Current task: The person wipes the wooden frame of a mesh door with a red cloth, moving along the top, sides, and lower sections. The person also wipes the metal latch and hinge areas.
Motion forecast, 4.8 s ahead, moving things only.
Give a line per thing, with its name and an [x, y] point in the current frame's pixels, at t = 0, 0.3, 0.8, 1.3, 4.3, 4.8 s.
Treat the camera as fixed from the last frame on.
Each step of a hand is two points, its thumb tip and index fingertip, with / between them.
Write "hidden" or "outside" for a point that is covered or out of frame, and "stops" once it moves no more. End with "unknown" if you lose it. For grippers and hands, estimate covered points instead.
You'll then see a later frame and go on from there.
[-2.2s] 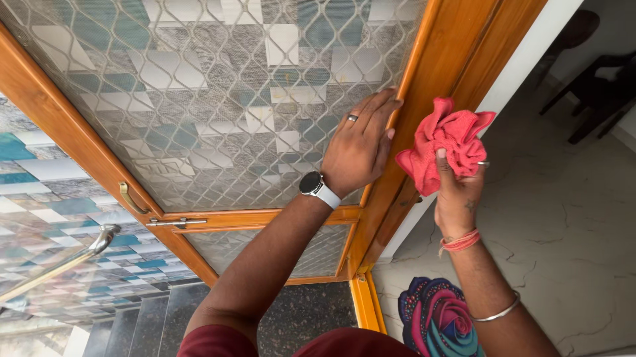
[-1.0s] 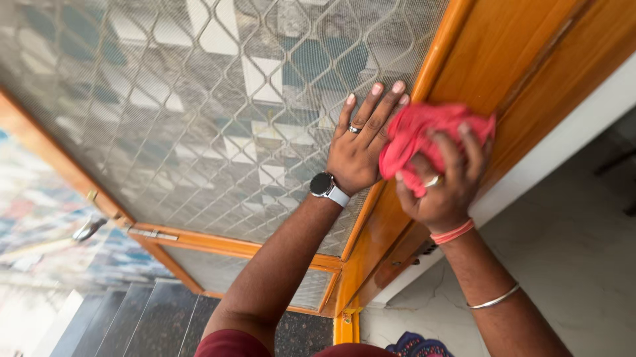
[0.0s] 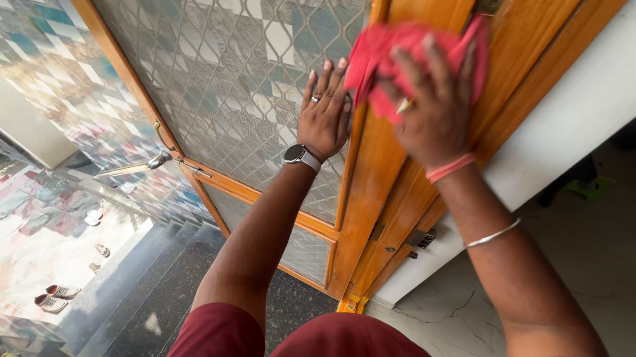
red cloth: [417, 64] [415, 42] [413, 43] [378, 146] hidden outside
left hand: [345, 102]/[348, 68] [340, 102]/[349, 70] [341, 100]/[344, 71] [348, 107]/[346, 73] outside unknown
right hand: [386, 94]/[384, 78] [402, 78]/[388, 49] [409, 76]/[395, 43] [356, 177]/[360, 154] unknown

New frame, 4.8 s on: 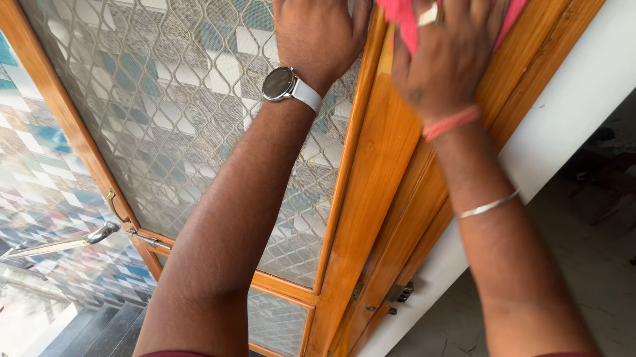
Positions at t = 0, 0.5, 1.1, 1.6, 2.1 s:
red cloth: [437, 12] outside outside [423, 25] outside
right hand: [403, 27]/outside [405, 5]/outside outside [383, 66]/[397, 13] outside

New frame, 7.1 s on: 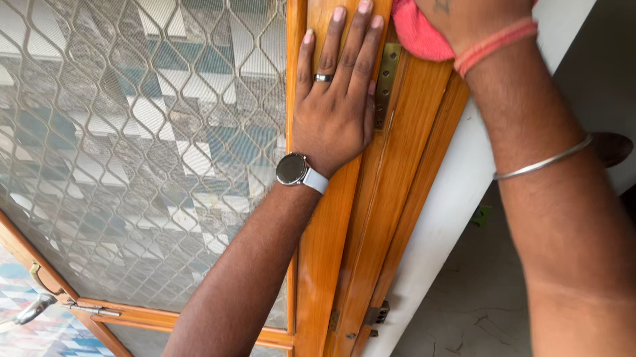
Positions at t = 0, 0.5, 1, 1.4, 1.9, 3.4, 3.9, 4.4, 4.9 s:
red cloth: hidden [422, 75] [419, 58] [414, 91] hidden hidden [419, 136] [433, 71] [425, 130]
left hand: [361, 79]/[371, 20] [372, 89]/[372, 21] [375, 93]/[372, 23] [379, 103]/[381, 21] [376, 105]/[388, 23] [381, 104]/[386, 35] [386, 102]/[376, 39] [357, 95]/[368, 47] [344, 103]/[352, 59]

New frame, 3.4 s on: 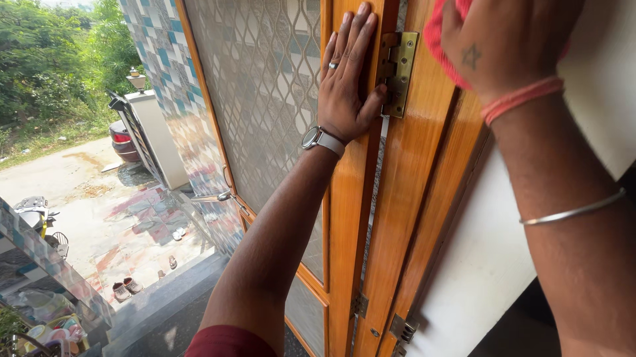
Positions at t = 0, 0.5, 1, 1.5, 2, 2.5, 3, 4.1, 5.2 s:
red cloth: hidden [427, 126] [454, 59] [414, 116] [389, 156] [400, 148] [390, 203] [400, 162] [386, 209]
left hand: [378, 84]/[368, 19] [383, 82]/[362, 23] [355, 73]/[360, 30] [350, 79]/[351, 41] [350, 88]/[351, 46] [347, 90]/[350, 46] [347, 88]/[348, 56] [334, 157]/[343, 129] [333, 157]/[343, 131]

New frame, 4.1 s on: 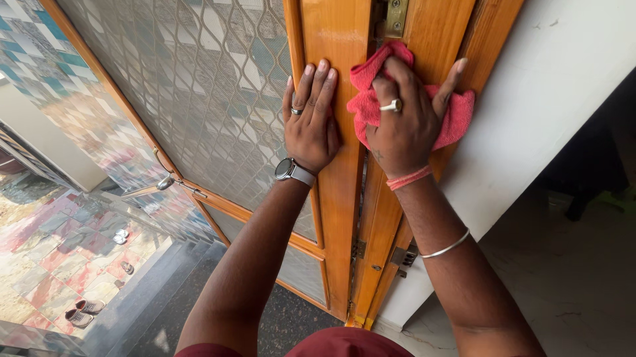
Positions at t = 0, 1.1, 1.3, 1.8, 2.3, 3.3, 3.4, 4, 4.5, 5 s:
red cloth: [405, 99] [389, 157] [382, 197] [398, 116] [386, 191] [393, 145] [386, 155] [365, 176] [349, 175] [348, 104]
left hand: [322, 112]/[330, 72] [320, 112]/[330, 75] [319, 115]/[329, 75] [321, 113]/[330, 77] [320, 115]/[330, 76] [320, 111]/[328, 76] [319, 113]/[327, 78] [319, 120]/[328, 83] [276, 159]/[290, 140] [273, 169]/[270, 134]
right hand: [383, 93]/[379, 89] [352, 162]/[369, 136] [351, 197]/[361, 178] [372, 121]/[374, 99] [360, 185]/[363, 174] [373, 147]/[374, 126] [368, 153]/[370, 133] [367, 165]/[373, 154] [327, 183]/[320, 157] [342, 118]/[327, 85]

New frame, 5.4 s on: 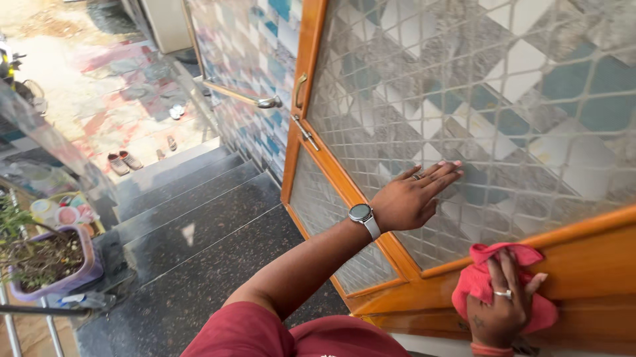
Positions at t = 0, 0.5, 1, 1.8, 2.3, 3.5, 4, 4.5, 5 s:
red cloth: [500, 285] [330, 174] [217, 173] [137, 285] outside outside outside hidden hidden
left hand: [434, 203]/[459, 171] [285, 145]/[269, 113] [221, 168]/[183, 148] [93, 293]/[97, 277] outside outside outside unknown
right hand: [483, 278]/[493, 256] [329, 160]/[332, 155] [227, 152]/[209, 157] [146, 273]/[134, 274] outside outside outside unknown

